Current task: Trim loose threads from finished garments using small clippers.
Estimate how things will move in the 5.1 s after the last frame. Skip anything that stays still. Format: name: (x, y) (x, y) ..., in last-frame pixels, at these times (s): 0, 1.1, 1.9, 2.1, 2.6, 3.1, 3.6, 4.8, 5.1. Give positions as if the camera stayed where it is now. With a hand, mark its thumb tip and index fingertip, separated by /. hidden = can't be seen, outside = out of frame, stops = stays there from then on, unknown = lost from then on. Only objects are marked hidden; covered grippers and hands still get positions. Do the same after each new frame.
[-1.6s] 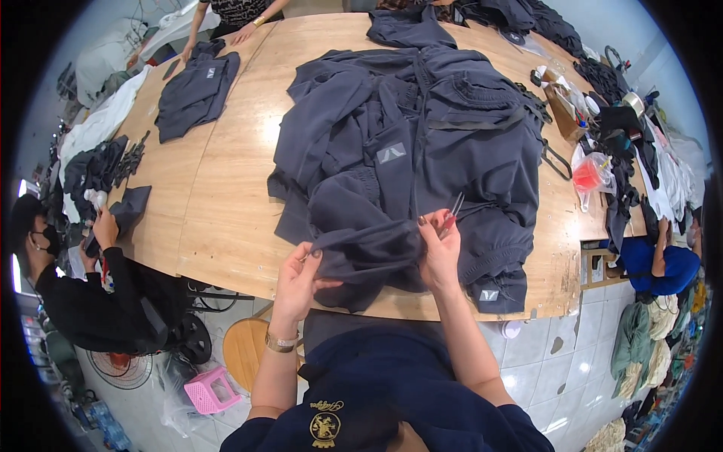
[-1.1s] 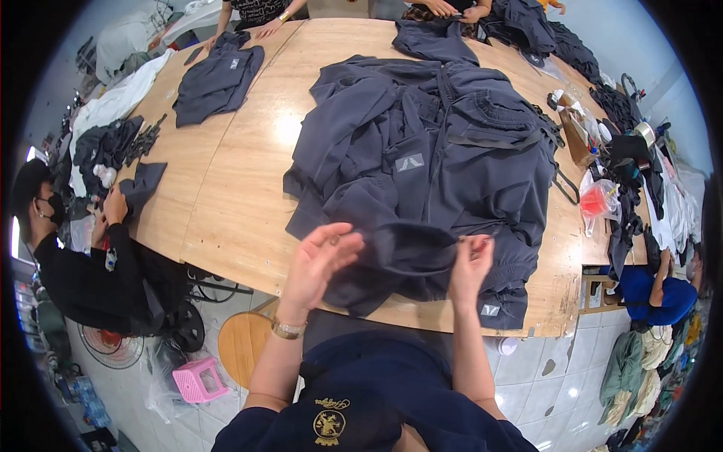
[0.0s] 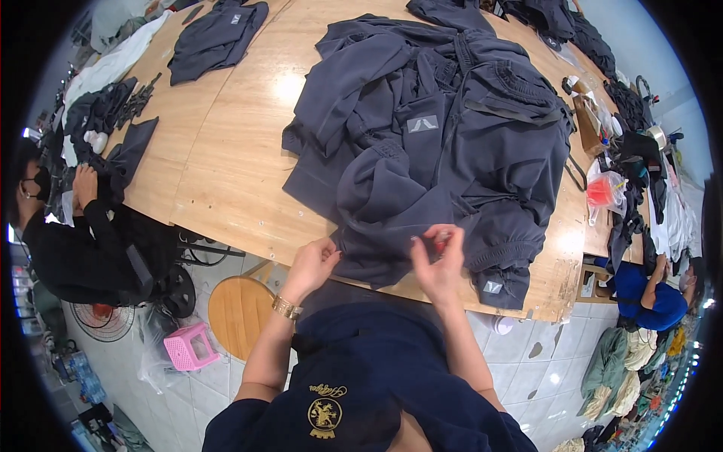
dark gray shorts: (384, 220) (402, 201) (394, 203) (403, 204) (404, 202) (403, 201) (400, 207) stops
red thread clippers: (439, 241) (408, 219) (490, 182) (486, 181) (482, 176) (426, 217) (425, 216) (423, 225) (421, 223)
left hand: (337, 251)/(330, 252) (379, 184)/(365, 144) (330, 177)/(324, 157) (358, 199)/(356, 173) (382, 208)/(390, 204) (385, 208)/(387, 173) (382, 199)/(396, 190) (387, 206)/(404, 199) (388, 208)/(405, 198)
right hand: (417, 237)/(436, 236) (383, 224)/(409, 211) (460, 180)/(471, 182) (455, 178)/(467, 182) (450, 170)/(464, 176) (408, 212)/(423, 210) (417, 225)/(432, 223) (410, 234)/(435, 231) (408, 234)/(434, 230)

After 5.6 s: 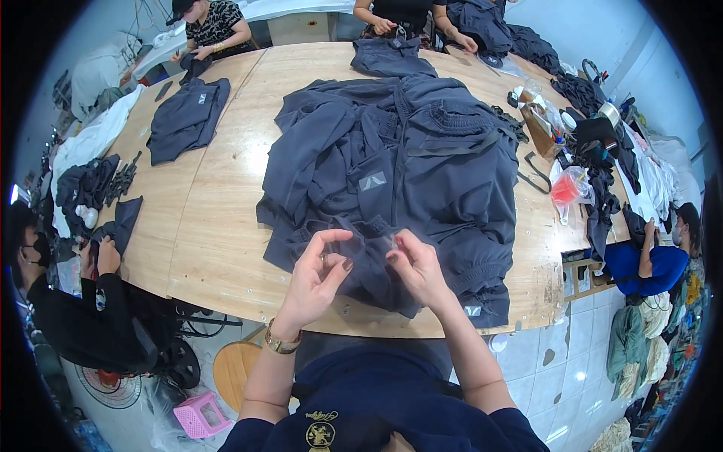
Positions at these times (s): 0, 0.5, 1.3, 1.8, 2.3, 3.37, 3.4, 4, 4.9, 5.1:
red thread clippers: (395, 247) (402, 232) (411, 247) (383, 269) (402, 268) (388, 275) (388, 275) (394, 275) (400, 263) (381, 274)
left hand: (349, 263)/(348, 237) (354, 273)/(344, 255) (340, 263)/(344, 251) (343, 270)/(349, 256) (354, 275)/(356, 261) (359, 277)/(360, 264) (360, 278)/(360, 264) (360, 279)/(360, 263) (349, 274)/(354, 260) (352, 275)/(354, 260)
right hand: (380, 256)/(396, 254) (372, 233)/(391, 234) (394, 254)/(408, 261) (381, 281)/(397, 272) (380, 275)/(394, 265) (378, 290)/(398, 279) (378, 290)/(398, 279) (381, 284)/(400, 277) (386, 263)/(392, 260) (371, 285)/(388, 277)

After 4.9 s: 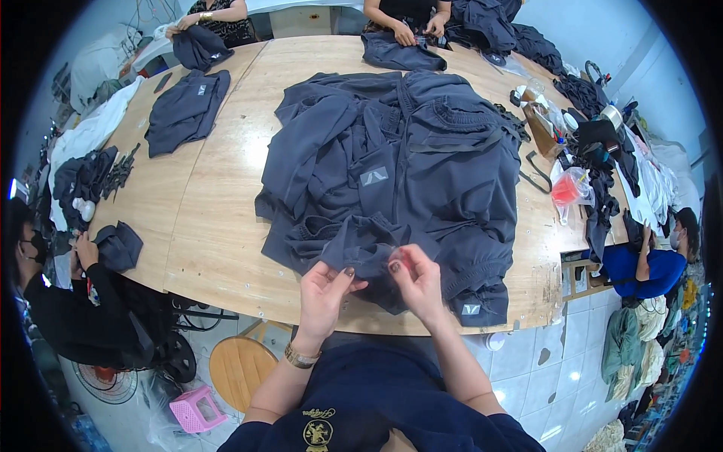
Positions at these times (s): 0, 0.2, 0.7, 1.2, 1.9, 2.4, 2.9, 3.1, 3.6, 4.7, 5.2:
dark gray shorts: (364, 255) (361, 255) (361, 255) (360, 256) (347, 270) (352, 284) (352, 283) (361, 286) (375, 264) (369, 280) (366, 283)
red thread clippers: (401, 260) (382, 271) (384, 272) (387, 269) (393, 243) (398, 291) (399, 243) (399, 223) (430, 223) (409, 239) (400, 248)
left hand: (350, 270)/(355, 256) (353, 272)/(355, 256) (360, 276)/(358, 257) (357, 277)/(357, 259) (303, 296)/(293, 273) (317, 324)/(320, 316) (331, 261)/(326, 255) (357, 277)/(356, 259) (378, 279)/(356, 257) (360, 260)/(355, 241) (345, 253)/(346, 251)
right hand: (388, 260)/(394, 257) (372, 281)/(389, 274) (373, 281)/(391, 277) (375, 276)/(394, 271) (370, 255)/(396, 251) (386, 301)/(394, 290) (366, 256)/(388, 246) (367, 236)/(386, 233) (399, 226)/(418, 229) (373, 251)/(396, 250) (375, 252)/(392, 254)

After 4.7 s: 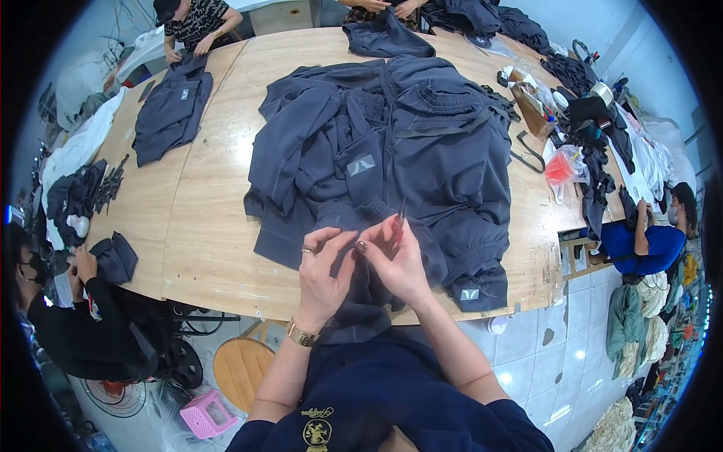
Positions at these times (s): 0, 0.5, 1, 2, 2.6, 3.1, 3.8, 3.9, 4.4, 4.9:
dark gray shorts: (361, 271) (359, 274) (357, 274) (364, 252) (391, 257) (376, 263) (369, 266) (371, 266) (378, 272) (374, 275)
red thread clippers: (399, 227) (391, 236) (366, 261) (423, 202) (459, 227) (457, 227) (396, 259) (419, 247) (419, 241) (387, 260)
left hand: (351, 252)/(344, 233) (335, 245)/(336, 243) (330, 241)/(331, 238) (355, 272)/(336, 263) (366, 275)/(352, 266) (335, 226)/(350, 235) (335, 228)/(338, 235) (341, 234)/(337, 228) (392, 278)/(381, 237) (365, 259)/(363, 242)
right hand: (363, 242)/(386, 239) (366, 243)/(382, 243) (362, 270)/(377, 268) (385, 218)/(408, 222) (434, 225)/(447, 232) (428, 228)/(442, 234) (375, 265)/(399, 262) (383, 260)/(403, 258) (389, 266)/(407, 257) (382, 269)/(398, 269)

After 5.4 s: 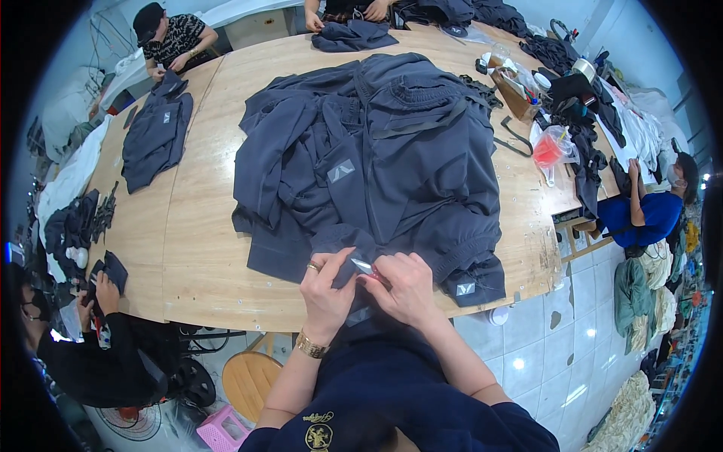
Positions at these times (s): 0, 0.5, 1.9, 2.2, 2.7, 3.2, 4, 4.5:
red thread clippers: (368, 270) (369, 269) (385, 281) (369, 295) (372, 271) stops
left hand: (353, 269)/(350, 249) (350, 266)/(343, 253) (355, 267)/(347, 252) (357, 273)/(350, 254) (352, 264)/(341, 254) (352, 267)/(342, 256) (354, 270)/(345, 263) (355, 270)/(346, 264)
right hand: (361, 280)/(383, 278) (361, 279)/(383, 279) (370, 268)/(365, 257) (365, 284)/(358, 266) (360, 280)/(378, 277) stops

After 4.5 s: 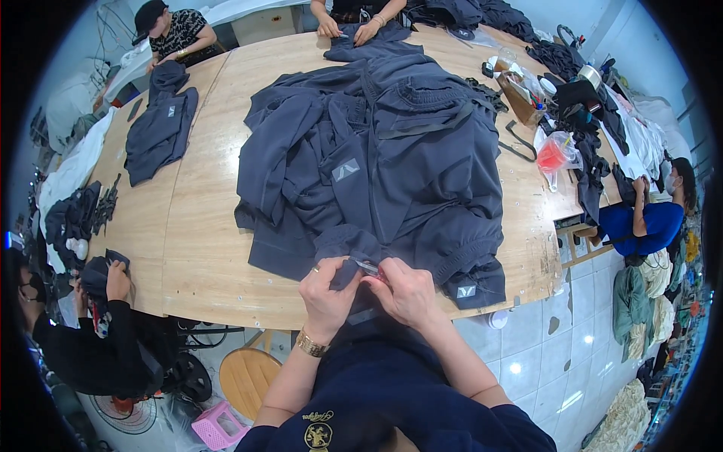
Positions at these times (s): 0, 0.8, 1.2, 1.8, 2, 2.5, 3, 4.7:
dark gray shorts: (361, 282) (362, 283) (364, 281) (362, 280) (363, 283) (351, 273) (333, 291) (339, 281)
red thread clippers: (372, 270) (375, 270) (384, 256) (375, 253) (370, 267) (429, 232) (396, 269) (416, 254)
left hand: (357, 269)/(348, 263) (355, 271)/(349, 257) (357, 268)/(352, 257) (356, 262)/(344, 259) (357, 265)/(344, 261) (280, 243)/(259, 223) (283, 302)/(267, 288) (354, 309)/(336, 304)
right hand: (362, 281)/(383, 277) (365, 280)/(383, 275) (367, 257)/(375, 252) (371, 263)/(384, 262) (363, 275)/(382, 274) (418, 240)/(422, 249) (385, 286)/(401, 272) (404, 261)/(409, 260)

